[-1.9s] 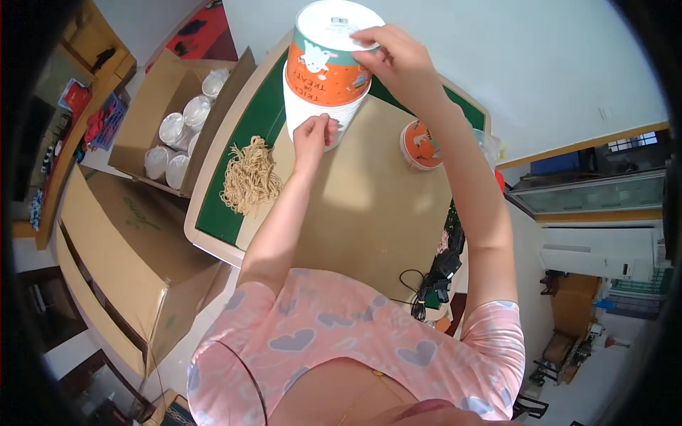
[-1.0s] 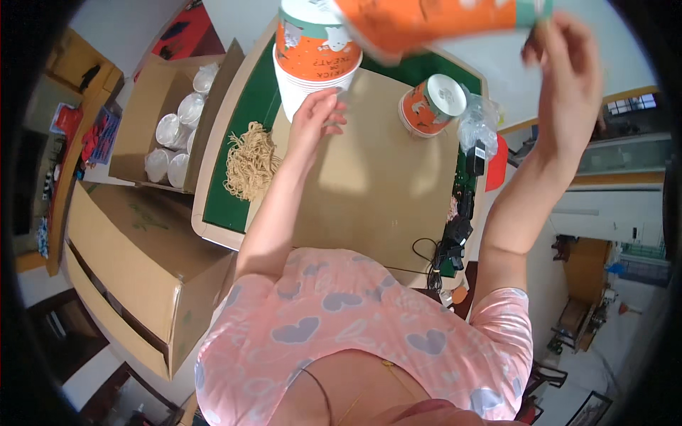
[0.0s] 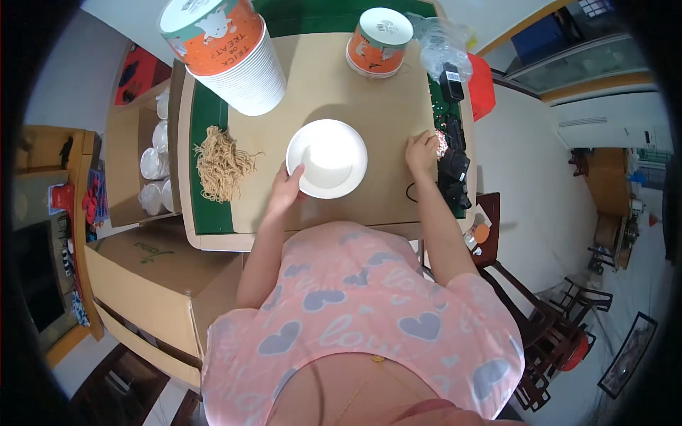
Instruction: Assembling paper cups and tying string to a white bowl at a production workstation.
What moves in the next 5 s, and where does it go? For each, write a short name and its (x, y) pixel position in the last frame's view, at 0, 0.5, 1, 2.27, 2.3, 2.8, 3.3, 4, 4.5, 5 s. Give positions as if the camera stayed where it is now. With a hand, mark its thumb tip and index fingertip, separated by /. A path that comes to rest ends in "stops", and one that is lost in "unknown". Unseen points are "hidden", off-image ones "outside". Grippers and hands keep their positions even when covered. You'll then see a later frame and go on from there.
orange and green paper bucket with white interior: (327, 159) (327, 158) (327, 158) (327, 158) (327, 158) (327, 158) (327, 158) (327, 158) (310, 142) (301, 146)
piece of tan twine: hidden hidden (243, 155) (342, 216) (340, 217) (335, 197) (343, 204) (349, 197) (330, 160) (328, 160)
left hand: (298, 167)/(294, 158) (262, 187)/(263, 188) (255, 162)/(250, 164) (307, 240)/(303, 237) (304, 239)/(300, 236) (326, 182)/(322, 208) (341, 202)/(337, 211) (341, 202)/(339, 198) (316, 166)/(321, 158) (319, 162)/(320, 152)
right hand: (411, 140)/(428, 131) (395, 162)/(397, 163) (387, 174)/(387, 172) (382, 164)/(373, 171) (381, 168)/(372, 175) (349, 199)/(348, 197) (349, 206)/(348, 207) (357, 199)/(359, 200) (341, 163)/(344, 159) (334, 164)/(337, 160)

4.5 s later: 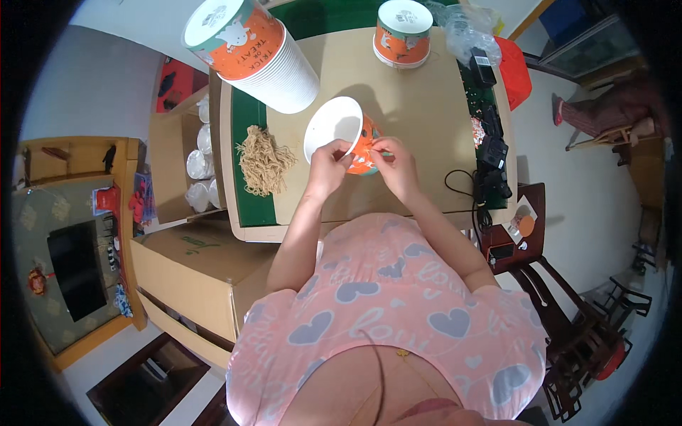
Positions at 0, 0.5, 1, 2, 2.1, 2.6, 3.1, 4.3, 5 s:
piece of tan twine: (363, 150) (361, 150) (361, 152) (367, 144) (364, 144) (384, 146) (381, 146) (386, 148) (389, 144)
left hand: (350, 157)/(355, 149) (353, 154)/(353, 144) (358, 156)/(359, 146) (359, 155)/(364, 142) (360, 155)/(365, 142) (377, 152)/(381, 148) (383, 150)/(384, 151) (382, 143)/(385, 148) (387, 150)/(386, 151)
right hand: (374, 153)/(376, 149) (367, 155)/(370, 151) (370, 156)/(373, 152) (375, 148)/(378, 143) (374, 148)/(377, 144) (386, 152)/(387, 148) (394, 151)/(391, 137) (392, 141)/(390, 140) (393, 140)/(393, 138)

